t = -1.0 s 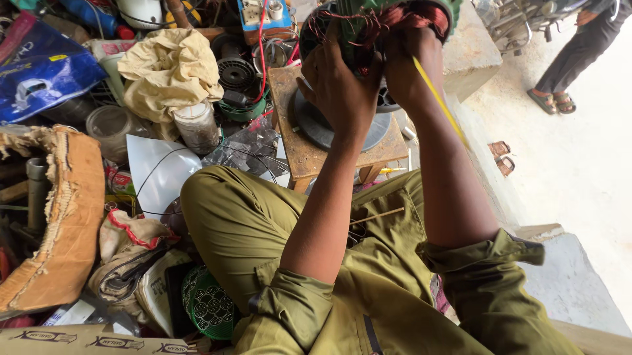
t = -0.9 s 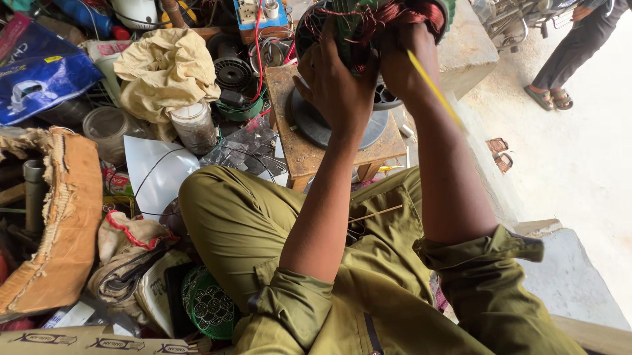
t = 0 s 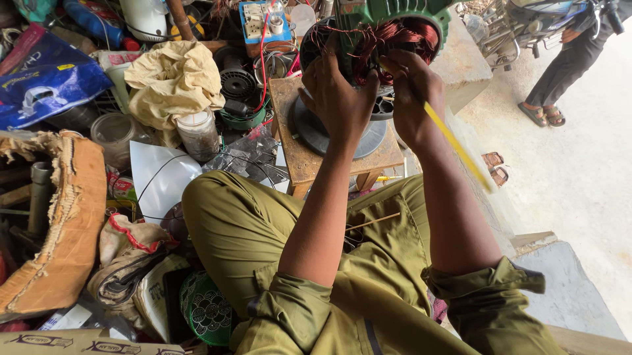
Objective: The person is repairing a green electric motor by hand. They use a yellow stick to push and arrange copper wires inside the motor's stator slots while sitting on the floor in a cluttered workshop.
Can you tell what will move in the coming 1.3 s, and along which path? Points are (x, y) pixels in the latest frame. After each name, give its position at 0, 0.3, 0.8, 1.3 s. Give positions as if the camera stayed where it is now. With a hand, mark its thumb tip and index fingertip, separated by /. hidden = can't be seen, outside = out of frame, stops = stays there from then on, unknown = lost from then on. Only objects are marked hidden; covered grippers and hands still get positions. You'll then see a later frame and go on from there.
long thin yellow stick: (440, 124) (433, 133) (446, 130) (429, 105)
right hand: (403, 75)/(392, 53) (401, 83)/(393, 61) (404, 82)/(391, 58) (390, 48)/(385, 46)

